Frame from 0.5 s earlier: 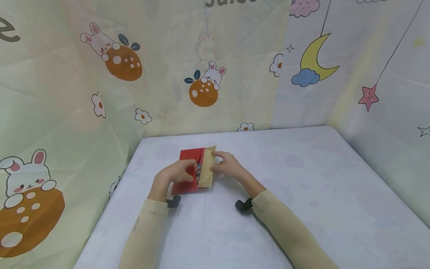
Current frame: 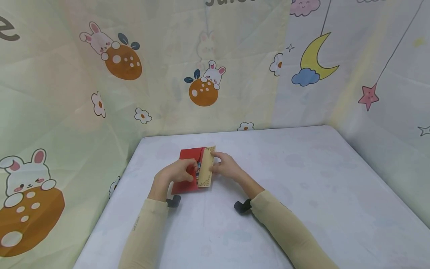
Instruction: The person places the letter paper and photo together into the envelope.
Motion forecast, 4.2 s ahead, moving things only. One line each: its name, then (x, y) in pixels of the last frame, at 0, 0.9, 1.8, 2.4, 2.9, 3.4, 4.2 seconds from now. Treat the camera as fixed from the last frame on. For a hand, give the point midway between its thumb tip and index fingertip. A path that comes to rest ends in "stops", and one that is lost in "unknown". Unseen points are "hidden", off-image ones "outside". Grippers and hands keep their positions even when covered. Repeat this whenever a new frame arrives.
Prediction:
right hand: (211, 161) (211, 159) (207, 166) (204, 169) (202, 170) (200, 172) (198, 176)

